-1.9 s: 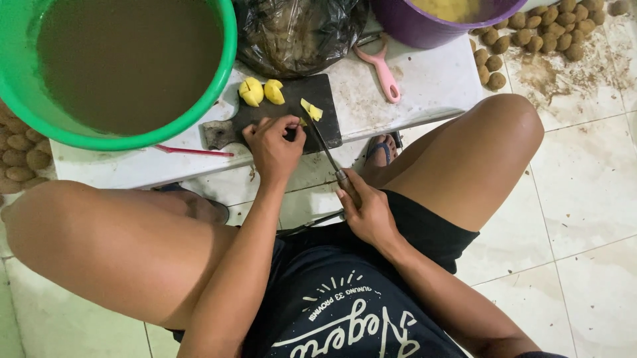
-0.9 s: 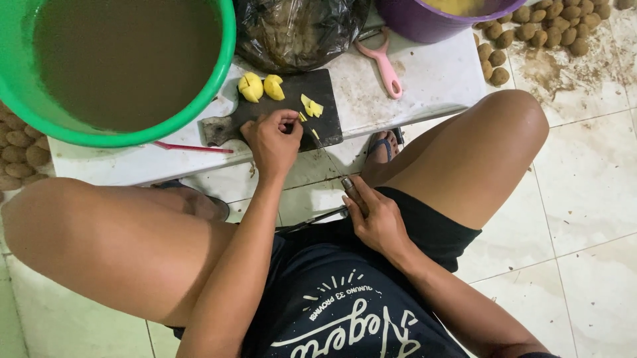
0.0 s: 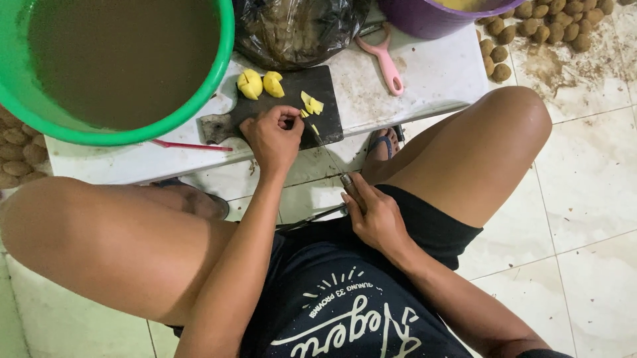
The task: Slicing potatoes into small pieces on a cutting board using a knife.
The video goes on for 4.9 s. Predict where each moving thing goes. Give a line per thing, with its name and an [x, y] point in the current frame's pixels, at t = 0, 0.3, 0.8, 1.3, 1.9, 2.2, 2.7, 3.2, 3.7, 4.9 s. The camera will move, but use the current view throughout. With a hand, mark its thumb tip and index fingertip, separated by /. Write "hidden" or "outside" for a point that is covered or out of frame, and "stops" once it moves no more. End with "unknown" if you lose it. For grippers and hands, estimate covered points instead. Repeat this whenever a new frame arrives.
kitchen knife: [334, 162] [334, 161] [335, 160] [334, 166] [330, 161] [330, 158] [335, 163] [329, 159] [340, 146] [323, 148]
left hand: [297, 121]/[298, 116] [297, 118]/[296, 113] [299, 119]/[297, 110] [298, 119]/[296, 112] [298, 121]/[295, 112] [295, 120]/[282, 105] [297, 118]/[283, 105] [286, 117]/[276, 104] [325, 123]/[287, 89] [284, 111]/[276, 85]
right hand: [346, 198]/[348, 174] [346, 197]/[349, 173] [347, 200]/[350, 175] [342, 203]/[347, 177] [337, 194]/[342, 171] [341, 192]/[345, 168] [347, 200]/[351, 175] [340, 195]/[343, 170] [361, 182]/[359, 159] [334, 180]/[339, 154]

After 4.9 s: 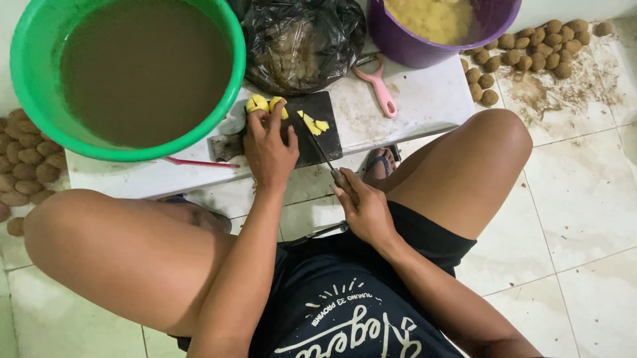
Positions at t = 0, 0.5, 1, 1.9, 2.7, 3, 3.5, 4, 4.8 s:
kitchen knife: [327, 161] [327, 160] [327, 159] [330, 162] [323, 167] [320, 169] [323, 180] [316, 167] [328, 175]
peeled potato wedge: [279, 108] [279, 113] [281, 112] [285, 138] [295, 133] stops
left hand: [290, 128]/[283, 104] [289, 125]/[284, 107] [292, 121]/[282, 115] [287, 152]/[280, 133] [293, 142]/[291, 139] stops
right hand: [338, 190]/[342, 167] [337, 189]/[341, 167] [338, 191]/[343, 170] [340, 194]/[345, 174] [334, 201]/[338, 179] [332, 203]/[334, 181] [332, 215]/[335, 190] [324, 197]/[327, 176] [341, 211]/[347, 194]

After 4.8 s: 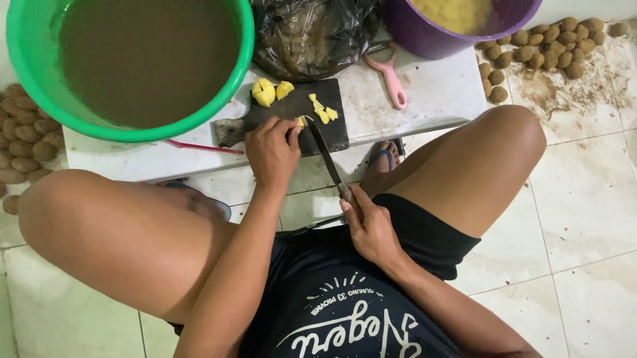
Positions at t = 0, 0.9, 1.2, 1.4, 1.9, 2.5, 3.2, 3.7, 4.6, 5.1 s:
kitchen knife: [331, 167] [332, 164] [327, 169] [325, 169] [319, 157] [334, 169] [325, 173] [321, 163] [328, 170] [326, 172]
right hand: [342, 205]/[349, 187] [341, 200]/[347, 179] [338, 205]/[342, 182] [335, 208]/[340, 183] [327, 191]/[333, 169] [346, 204]/[351, 186] [330, 208]/[336, 182] [327, 197]/[331, 172] [340, 207]/[346, 185] [336, 209]/[340, 184]

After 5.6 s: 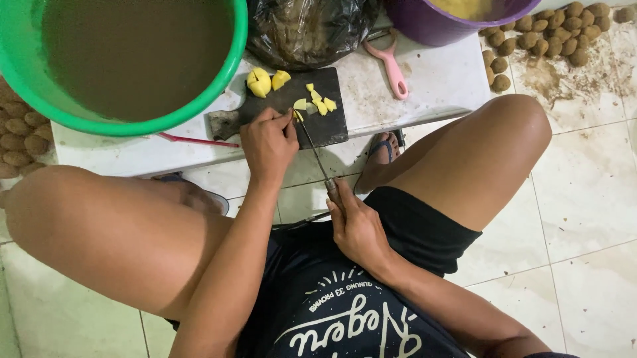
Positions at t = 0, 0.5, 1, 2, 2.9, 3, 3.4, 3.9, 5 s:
kitchen knife: [322, 168] [315, 152] [323, 159] [322, 167] [324, 160] [325, 158] [323, 161] [322, 167] [322, 167]
right hand: [328, 203]/[335, 175] [322, 186]/[328, 162] [331, 194]/[336, 170] [332, 201]/[337, 177] [333, 192]/[337, 169] [336, 192]/[341, 168] [334, 198]/[339, 172] [331, 203]/[334, 176] [332, 202]/[338, 180]

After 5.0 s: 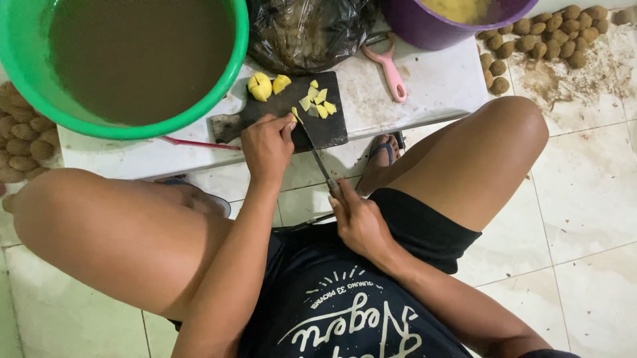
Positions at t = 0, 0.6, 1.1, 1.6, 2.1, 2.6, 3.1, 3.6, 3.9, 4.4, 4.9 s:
kitchen knife: [322, 168] [331, 164] [324, 167] [321, 168] [317, 166] [321, 169] [328, 163] [328, 159] [328, 158] [329, 155] [347, 153]
left hand: [291, 124]/[291, 116] [292, 124]/[291, 117] [290, 125]/[290, 118] [288, 125]/[290, 120] [287, 125]/[289, 119] [291, 124]/[290, 119] [294, 125]/[289, 118] [285, 127]/[284, 107] [291, 129]/[291, 105] [292, 133]/[290, 118] [310, 129]/[316, 111]
right hand: [332, 203]/[338, 181] [342, 197]/[349, 180] [334, 201]/[339, 180] [330, 205]/[334, 181] [323, 200]/[328, 175] [332, 203]/[336, 179] [337, 196]/[343, 174] [340, 197]/[345, 175] [342, 194]/[346, 173] [341, 190]/[346, 167] [362, 192]/[362, 163]

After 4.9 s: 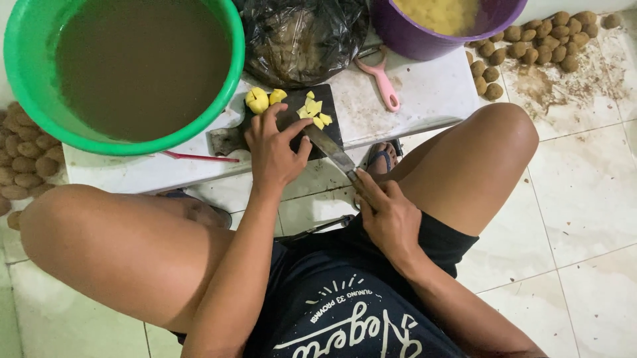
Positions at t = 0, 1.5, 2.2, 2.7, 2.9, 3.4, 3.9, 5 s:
kitchen knife: [343, 162] [314, 169] [309, 162] [323, 177] [317, 176] [314, 175] [309, 167] [320, 173]
left hand: [306, 140]/[312, 123] [284, 136]/[283, 130] [283, 133]/[284, 129] [284, 133]/[284, 128] stops
right hand: [359, 199]/[357, 171] [323, 206]/[329, 179] [316, 196]/[321, 173] [332, 211]/[335, 189] [328, 209]/[331, 186] [322, 210]/[327, 186] [316, 203]/[323, 180] [330, 203]/[336, 181]

